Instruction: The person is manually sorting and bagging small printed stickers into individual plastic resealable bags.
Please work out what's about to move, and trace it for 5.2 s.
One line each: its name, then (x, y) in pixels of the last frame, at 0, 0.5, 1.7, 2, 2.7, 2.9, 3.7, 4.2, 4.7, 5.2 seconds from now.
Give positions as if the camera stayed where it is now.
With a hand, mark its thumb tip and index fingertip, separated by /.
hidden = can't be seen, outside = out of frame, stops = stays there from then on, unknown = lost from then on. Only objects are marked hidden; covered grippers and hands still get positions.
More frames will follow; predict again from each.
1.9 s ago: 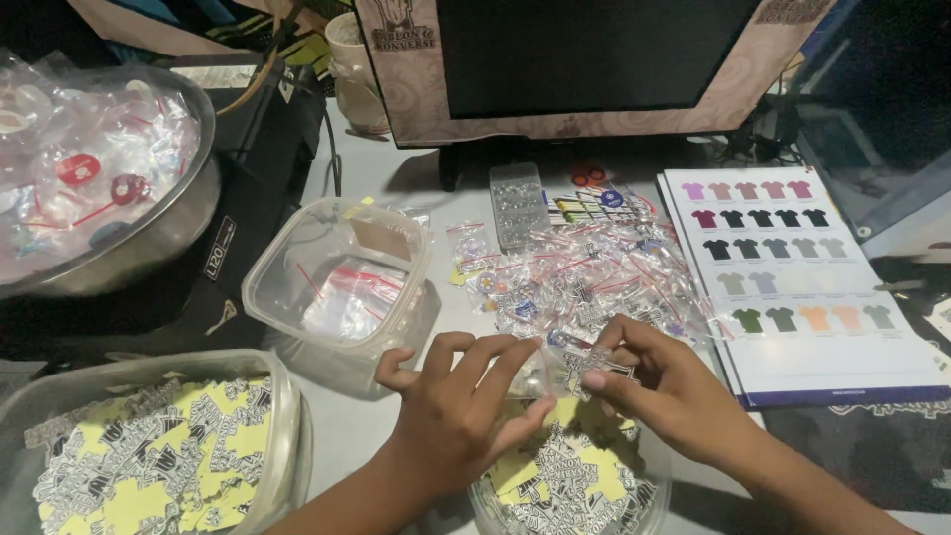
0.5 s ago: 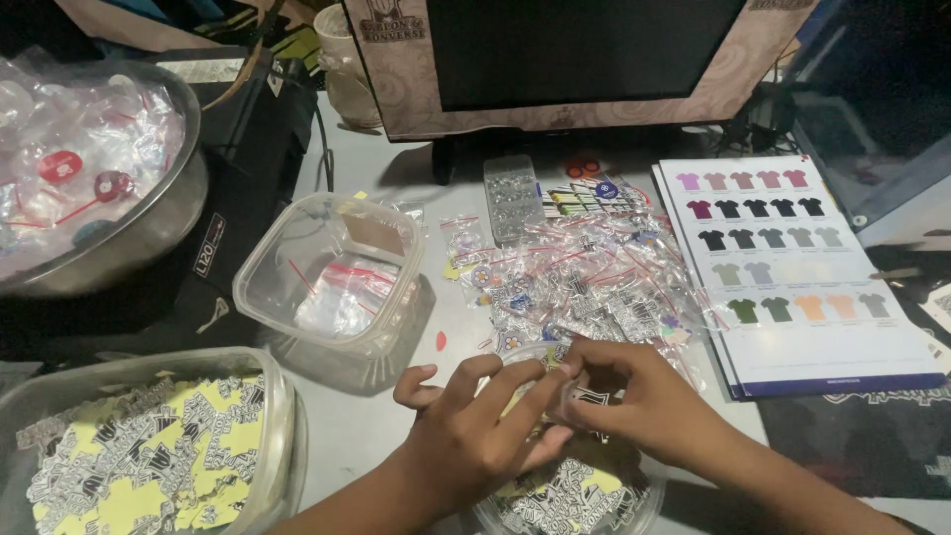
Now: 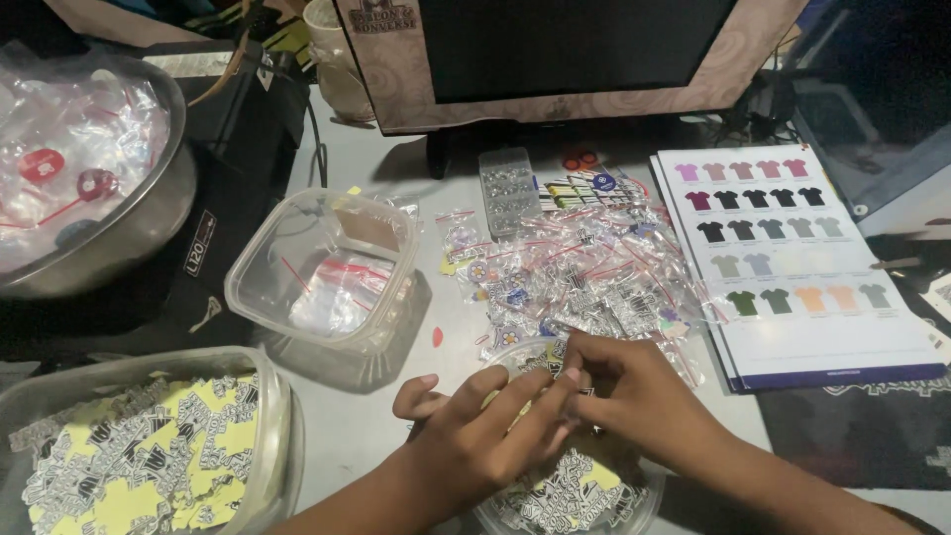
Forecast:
small clear resealable bag: (565, 401) (551, 397) (545, 399) (564, 409) (554, 399) (564, 409) (533, 374) (529, 368) stops
black-and-white printed sticker: hidden hidden hidden hidden hidden hidden hidden hidden (600, 356) (566, 356)
left hand: (569, 416)/(569, 378) (567, 411)/(550, 366) (565, 417)/(547, 363) (578, 428)/(567, 372) (569, 415)/(565, 357) (578, 424)/(569, 369) (550, 397)/(524, 353) (543, 393)/(521, 349) stops
right hand: (573, 405)/(585, 393) (560, 385)/(561, 382) (554, 395)/(564, 387) (553, 401)/(580, 397) (558, 405)/(548, 381) (559, 401)/(571, 398) (577, 422)/(571, 387) (568, 419)/(566, 399) (613, 356)/(598, 359) (570, 379)/(580, 295)

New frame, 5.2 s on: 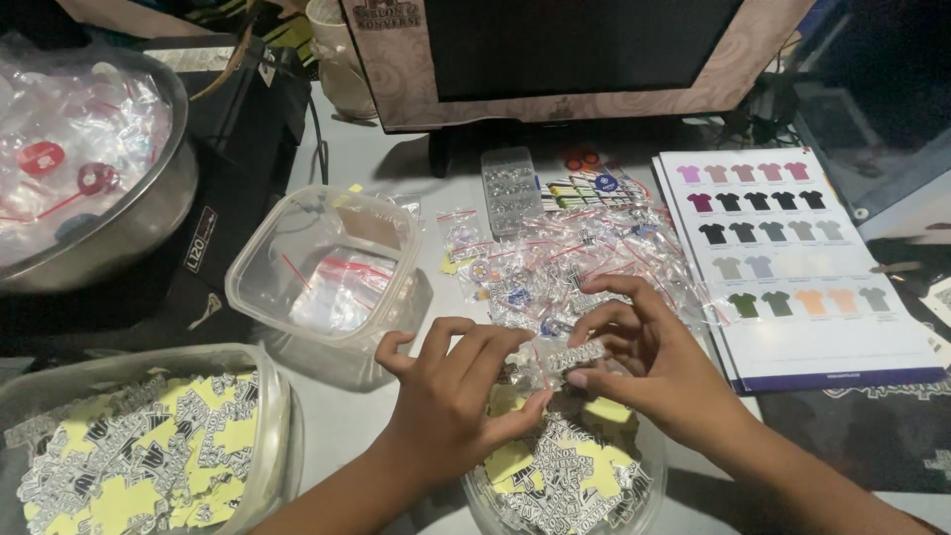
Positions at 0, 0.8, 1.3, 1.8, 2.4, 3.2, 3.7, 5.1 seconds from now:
small clear resealable bag: (528, 367) (537, 368) (533, 370) (533, 370) (541, 375) (553, 396) (566, 416) (542, 395)
black-and-white printed sticker: (569, 357) (572, 355) (558, 368) (550, 369) (553, 374) hidden hidden hidden
left hand: (547, 389)/(523, 345) (547, 397)/(530, 341) (546, 388)/(530, 342) (544, 389)/(527, 338) (549, 393)/(537, 345) (560, 402)/(564, 365) (575, 436)/(580, 381) (531, 381)/(525, 382)
right hand: (573, 380)/(583, 296) (577, 356)/(584, 354) (570, 366)/(583, 365) (571, 365)/(582, 366) (564, 366)/(577, 362) (561, 395)/(557, 382) (575, 405)/(587, 399) (556, 388)/(565, 388)

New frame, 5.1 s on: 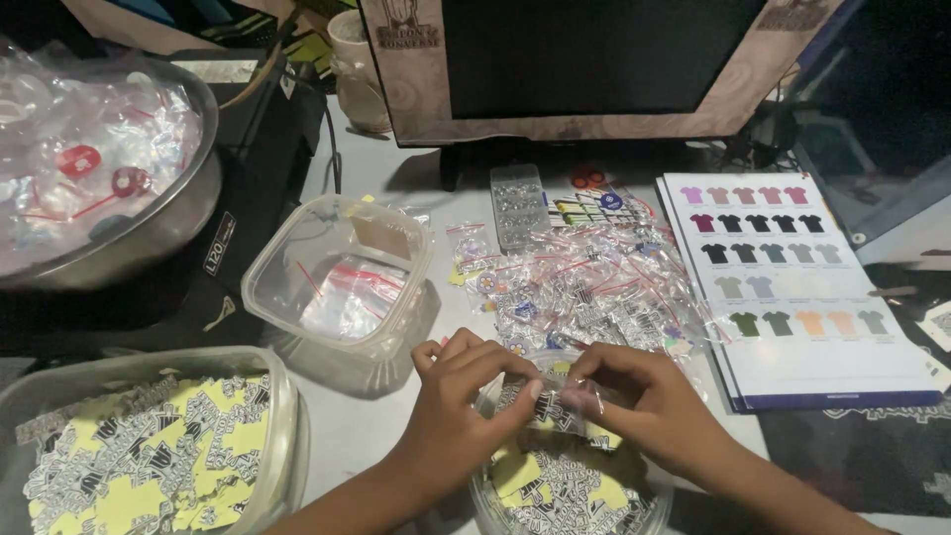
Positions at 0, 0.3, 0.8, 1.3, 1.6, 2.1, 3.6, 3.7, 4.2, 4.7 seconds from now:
left hand: (540, 390)/(535, 390) (545, 392)/(541, 386) (544, 396)/(540, 352) (548, 397)/(544, 369) (546, 395)/(542, 383) (540, 386)/(534, 374) (532, 377)/(534, 360) stops
right hand: (564, 398)/(572, 398) (565, 393)/(555, 380) (568, 389)/(585, 390) (567, 389)/(568, 391) (568, 400)/(568, 398) (572, 394)/(562, 382) (577, 382)/(556, 382) (579, 382)/(555, 370) (573, 380)/(575, 387) (571, 386)/(579, 393)

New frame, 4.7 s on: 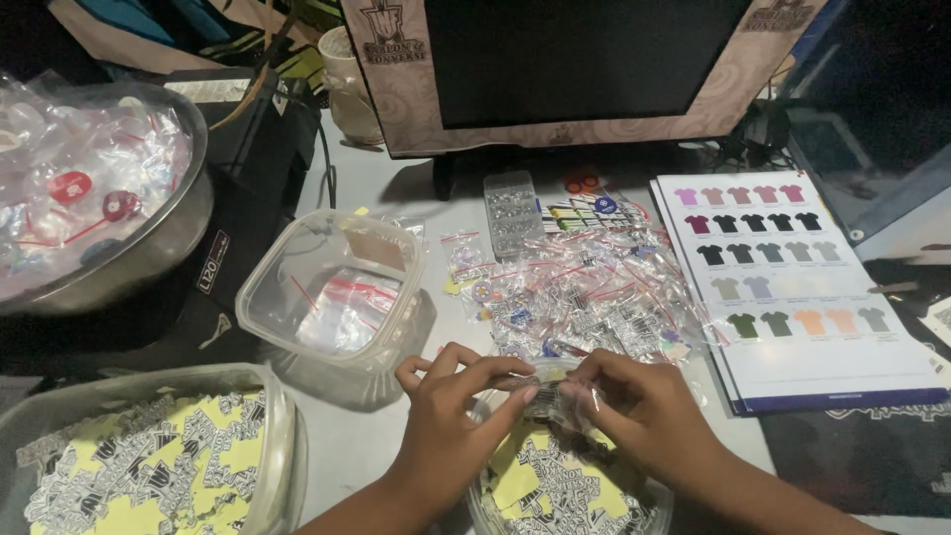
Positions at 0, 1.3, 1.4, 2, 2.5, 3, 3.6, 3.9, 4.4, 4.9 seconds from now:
small clear resealable bag: (556, 401) (556, 405) (544, 399) (522, 384) (518, 383) (535, 387) (544, 391) (545, 390) (549, 397) (541, 385)
black-and-white printed sticker: hidden hidden hidden hidden (595, 367) (565, 373) (556, 388) (554, 390) (557, 395) (549, 382)
left hand: (534, 396)/(532, 372) (566, 436)/(552, 376) (559, 425)/(534, 370) (545, 413)/(527, 353) (542, 408)/(524, 354) (549, 412)/(536, 358) (553, 415)/(541, 365) (552, 413)/(543, 365) (545, 415)/(545, 375) (543, 407)/(537, 360)
right hand: (566, 394)/(574, 401) (565, 403)/(568, 383) (575, 395)/(573, 378) (583, 395)/(574, 356) (600, 368)/(595, 360) (574, 383)/(572, 373) (570, 398)/(573, 400) (572, 396)/(576, 398) (572, 402)/(567, 397) (555, 377)/(531, 355)

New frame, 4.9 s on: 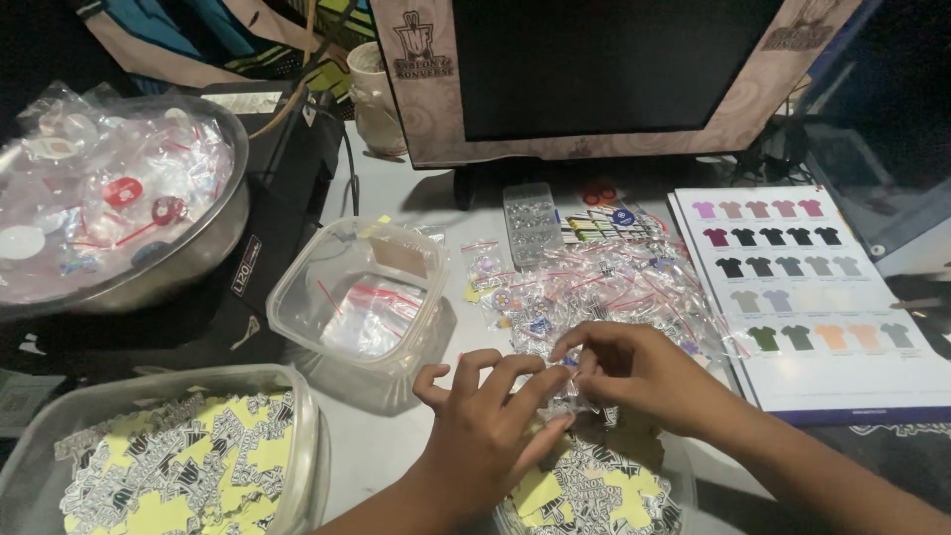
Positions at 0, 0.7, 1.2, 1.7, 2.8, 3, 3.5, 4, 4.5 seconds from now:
left hand: (565, 417)/(560, 370) (579, 425)/(585, 379) (544, 394)/(552, 371) (561, 406)/(555, 400) (554, 404)/(545, 404) (558, 407)/(544, 371) (549, 400)/(542, 365) (551, 403)/(534, 346) (560, 416)/(542, 355)
right hand: (575, 387)/(552, 366) (576, 403)/(573, 397) (573, 399)/(572, 389) (568, 407)/(579, 401) (577, 409)/(569, 402) (581, 400)/(576, 391) (573, 402)/(569, 392) (573, 387)/(569, 400) (570, 403)/(574, 396)

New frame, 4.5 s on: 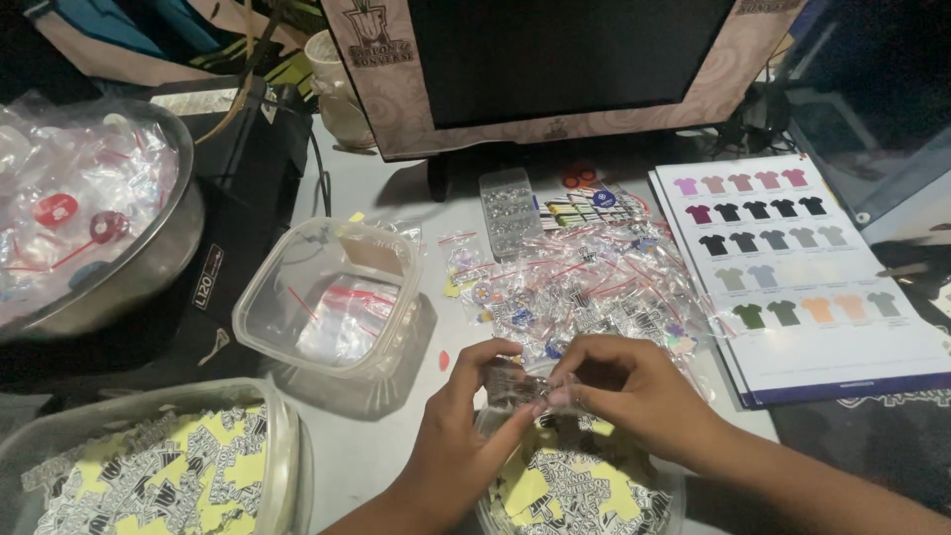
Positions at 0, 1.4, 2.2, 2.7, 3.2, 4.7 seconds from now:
small clear resealable bag: (530, 391) (542, 378) (540, 378) (549, 383) (545, 379) (547, 364)
left hand: (539, 413)/(517, 352) (529, 400)/(518, 347) (527, 400)/(518, 346) (518, 388)/(524, 349) (521, 386)/(523, 347) (527, 386)/(512, 373)
right hand: (550, 399)/(554, 391) (568, 365)/(557, 366) (573, 368)/(564, 372) (561, 374)/(568, 381) (569, 370)/(554, 361) (588, 350)/(580, 344)

